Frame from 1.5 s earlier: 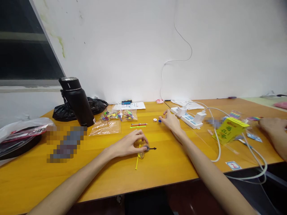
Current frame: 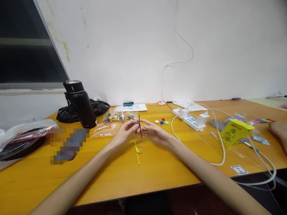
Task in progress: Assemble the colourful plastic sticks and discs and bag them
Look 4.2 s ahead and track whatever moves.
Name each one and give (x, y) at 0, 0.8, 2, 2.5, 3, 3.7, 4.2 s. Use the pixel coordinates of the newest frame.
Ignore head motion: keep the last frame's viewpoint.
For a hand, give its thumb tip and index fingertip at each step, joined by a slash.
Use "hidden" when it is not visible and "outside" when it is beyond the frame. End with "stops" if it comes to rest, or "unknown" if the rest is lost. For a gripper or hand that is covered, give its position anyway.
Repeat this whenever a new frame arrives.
black plastic arrow stick: (140, 126) (144, 124) (139, 121) (138, 122) (138, 119) (139, 127) (139, 127)
left hand: (139, 125)/(140, 125) (138, 129)/(138, 134) (133, 121)/(132, 127) (133, 122)/(133, 128) (129, 120)/(129, 124) (132, 123)/(134, 123) (135, 125)/(134, 124)
right hand: (144, 127)/(137, 122) (144, 123)/(143, 125) (146, 122)/(145, 121) (146, 123)/(145, 122) (148, 123)/(147, 123) (147, 127)/(146, 127) (141, 129)/(139, 125)

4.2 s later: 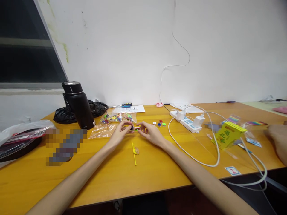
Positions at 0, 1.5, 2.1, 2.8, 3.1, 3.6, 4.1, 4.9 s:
yellow plastic stick: (134, 155) (134, 155) (137, 134) (137, 131) (137, 133) (137, 133) (137, 134) (136, 136)
yellow plastic disc: (135, 152) hidden (136, 129) (136, 129) (136, 129) (137, 127) hidden hidden
left hand: (133, 126)/(132, 125) (141, 154)/(145, 150) (138, 134)/(135, 132) (137, 132)/(135, 128) (137, 131)/(135, 128) (138, 130)/(137, 130) (139, 135)/(137, 136) (138, 140)/(142, 135)
right hand: (139, 131)/(137, 127) (147, 129)/(146, 129) (140, 127)/(138, 132) (138, 132)/(135, 129) (138, 133)/(134, 129) (140, 128)/(136, 128) (137, 130)/(137, 135) (137, 135)/(137, 138)

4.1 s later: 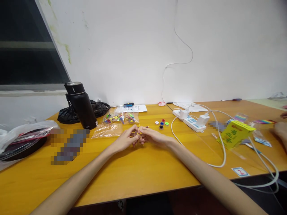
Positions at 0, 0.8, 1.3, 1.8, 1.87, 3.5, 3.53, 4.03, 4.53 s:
yellow plastic stick: (139, 134) (141, 136) (140, 135) (146, 127) (145, 127) (138, 123) (138, 124) (139, 123) (137, 130)
left hand: (141, 135)/(139, 136) (140, 140)/(144, 135) (140, 139)/(143, 137) (139, 131)/(138, 135) (137, 129)/(137, 133) (133, 123)/(132, 128) (133, 123)/(133, 128) (127, 125)/(128, 122) (127, 125)/(129, 121)
right hand: (140, 130)/(140, 135) (139, 135)/(139, 138) (139, 136)/(140, 138) (144, 125)/(145, 128) (144, 126)/(145, 128) (145, 123)/(145, 125) (145, 124)/(145, 125) (147, 124)/(147, 125) (145, 130)/(145, 130)

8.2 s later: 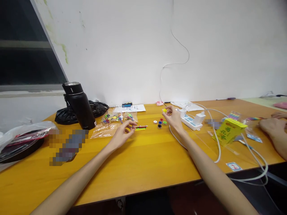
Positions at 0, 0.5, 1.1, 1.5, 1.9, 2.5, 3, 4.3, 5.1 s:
yellow plastic disc: (165, 110) (163, 120) (164, 125) stops
left hand: (135, 129)/(137, 127) (135, 129)/(137, 127) (135, 129)/(137, 128) (135, 129)/(137, 129) (135, 130)/(137, 129) (135, 130)/(137, 129) (135, 130)/(137, 130) (130, 131)/(134, 131) (132, 137)/(136, 136)
right hand: (163, 113)/(164, 109) (161, 121)/(164, 120) (162, 128)/(165, 124) (163, 128)/(165, 125) (163, 129)/(165, 126) (164, 129)/(166, 126) (164, 128)/(167, 128) (147, 133)/(147, 134) (147, 133)/(147, 134)

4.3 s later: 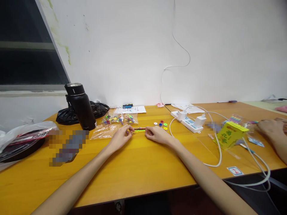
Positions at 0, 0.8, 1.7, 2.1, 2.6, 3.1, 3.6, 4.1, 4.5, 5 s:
red plastic disc: (161, 122) (161, 122) (161, 122) (161, 122) (161, 122) (161, 122) (161, 122) (162, 122) (143, 126) (135, 131)
left hand: (131, 133)/(134, 133) (132, 139)/(136, 138) (133, 137)/(136, 137) (133, 137)/(136, 137) (133, 138)/(136, 138) (132, 139)/(136, 138) (132, 138)/(135, 138) (132, 138)/(135, 138) (137, 133)/(138, 129) (136, 130)/(136, 130)
right hand: (147, 135)/(148, 136) (147, 135)/(148, 136) (147, 134)/(147, 135) (147, 134)/(147, 135) (147, 134)/(147, 135) (160, 121)/(160, 122) (164, 121)/(165, 122) (162, 122)/(161, 122) (145, 126)/(143, 125) (146, 127)/(144, 128)

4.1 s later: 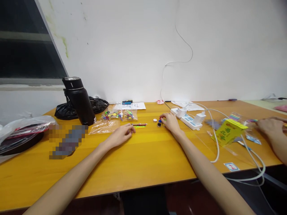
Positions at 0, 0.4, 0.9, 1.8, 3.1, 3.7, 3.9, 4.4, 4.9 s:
red plastic disc: (161, 118) (142, 121) (134, 126) (133, 126) (134, 124) stops
red plastic stick: (139, 124) (139, 124) (139, 124) (141, 123) (139, 121) (135, 122) (133, 123) stops
left hand: (131, 133)/(135, 133) (137, 129)/(137, 125) (135, 126)/(135, 125) (134, 125)/(133, 124) (133, 124)/(135, 122) (133, 124)/(135, 123) (133, 124)/(135, 122) (134, 124)/(135, 122) (137, 127)/(137, 121)
right hand: (162, 118)/(160, 118) (144, 122)/(143, 121) (146, 123)/(144, 124) (147, 125)/(146, 125) (144, 123)/(145, 123) (141, 125)/(141, 125) (140, 126)/(139, 127) (141, 125)/(141, 126) (142, 123)/(141, 124)

